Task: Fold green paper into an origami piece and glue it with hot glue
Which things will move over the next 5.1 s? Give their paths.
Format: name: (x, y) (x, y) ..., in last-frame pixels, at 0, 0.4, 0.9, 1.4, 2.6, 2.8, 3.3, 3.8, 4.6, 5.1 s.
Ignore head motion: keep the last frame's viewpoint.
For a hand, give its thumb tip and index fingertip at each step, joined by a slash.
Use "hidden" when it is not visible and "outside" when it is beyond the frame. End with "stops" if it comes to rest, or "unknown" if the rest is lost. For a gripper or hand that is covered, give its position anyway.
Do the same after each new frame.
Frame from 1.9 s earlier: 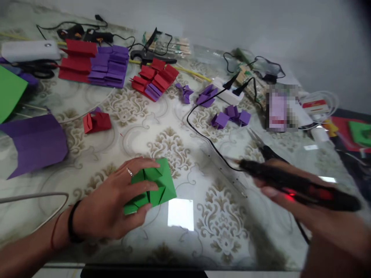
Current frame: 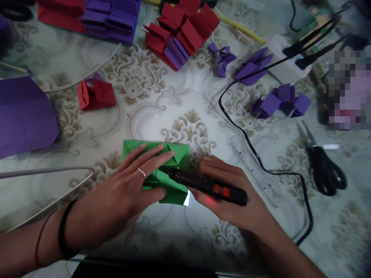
folded green paper origami: (156, 171) (156, 172) (155, 171) (154, 171) (154, 166) (154, 165) stops
black hot glue gun with orange trigger: (207, 186) (207, 188) (214, 191) (216, 190) (221, 199) (221, 200) (220, 203) (219, 210) (262, 195) (279, 159)
left hand: (148, 192)/(158, 199) (150, 192)/(159, 200) (147, 191)/(157, 198) (135, 191)/(153, 202) (140, 187)/(154, 198) (140, 187)/(157, 196) (141, 186)/(154, 196) (146, 188)/(148, 195) (152, 188)/(152, 194) (156, 177)/(167, 161)
right hand: (190, 188)/(203, 192) (190, 187)/(205, 193) (198, 188)/(215, 196) (200, 187)/(220, 197) (206, 199)/(226, 205) (208, 203)/(223, 207) (210, 205)/(231, 213) (213, 211)/(225, 216) (228, 196)/(234, 191) (276, 158)/(304, 141)

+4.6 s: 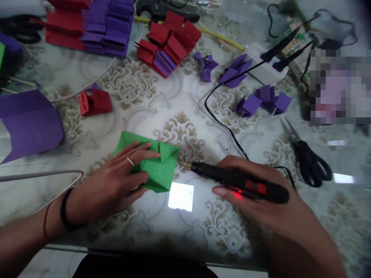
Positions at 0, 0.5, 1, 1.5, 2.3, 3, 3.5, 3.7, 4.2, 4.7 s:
black hot glue gun with orange trigger: (239, 183) (261, 153) (258, 151) stops
left hand: (146, 182)/(145, 187) (149, 173)/(158, 157) (150, 170)/(157, 161) (148, 177)/(149, 175) (144, 175)/(152, 172) (146, 174)/(153, 167) (144, 175)/(154, 168) (142, 176)/(154, 168) (145, 177)/(151, 165) (145, 190)/(160, 179)
right hand: (211, 186)/(217, 181) (258, 152)/(284, 136) (168, 197)/(156, 183) (166, 193)/(155, 179) (160, 197)/(155, 176) (151, 196)/(153, 167) (157, 205)/(160, 177) (156, 209)/(160, 181) (155, 211)/(151, 186) (157, 213)/(154, 187)

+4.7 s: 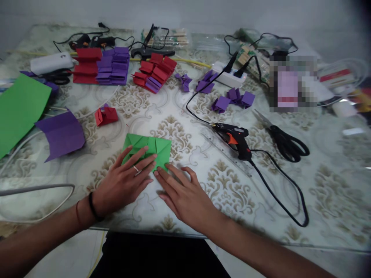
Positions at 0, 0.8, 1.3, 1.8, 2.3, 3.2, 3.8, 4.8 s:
folded green paper origami: (147, 153) (147, 153) (145, 154) (146, 157) (146, 157) (150, 163) stops
black hot glue gun with orange trigger: (234, 137) (234, 137) (234, 137) (230, 135) (235, 132) (193, 168) (189, 171) (188, 170)
left hand: (148, 175)/(159, 164) (149, 178)/(157, 166) (146, 178)/(156, 167) (148, 157)/(151, 149) (150, 153)/(154, 148) (154, 152)/(155, 157) stops
right hand: (159, 193)/(155, 174) (164, 186)/(156, 169) (171, 194)/(160, 177) (235, 140)/(239, 138) (234, 140)/(238, 139) (181, 168)/(189, 173) (178, 169)/(182, 171) (178, 169)/(185, 171)

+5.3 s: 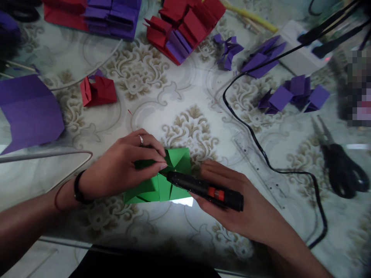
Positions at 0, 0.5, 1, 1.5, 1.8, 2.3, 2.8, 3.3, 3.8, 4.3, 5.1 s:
black hot glue gun with orange trigger: (204, 191) (208, 191) (217, 191) (225, 184) (227, 178) (231, 173) (232, 172) (222, 177) (210, 187) (213, 186) (237, 193)
right hand: (195, 189)/(201, 198) (199, 188)/(210, 200) (208, 187)/(221, 201) (214, 182)/(228, 195) (216, 178)/(231, 192) (218, 173)/(235, 187) (218, 172)/(237, 185) (210, 177)/(227, 190) (202, 186)/(218, 199) (205, 184)/(224, 200) (215, 191)/(231, 203)

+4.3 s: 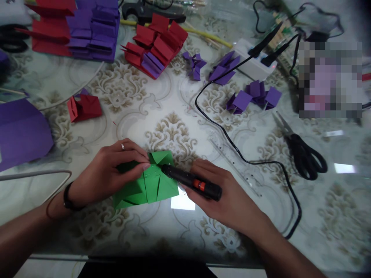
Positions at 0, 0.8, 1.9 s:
black hot glue gun with orange trigger: (191, 182) (206, 183) (295, 168)
left hand: (148, 164)/(150, 169) (147, 164)/(151, 168) (150, 174)/(158, 172)
right hand: (187, 182)/(201, 193) (192, 186)/(205, 195) (290, 162)/(282, 165)

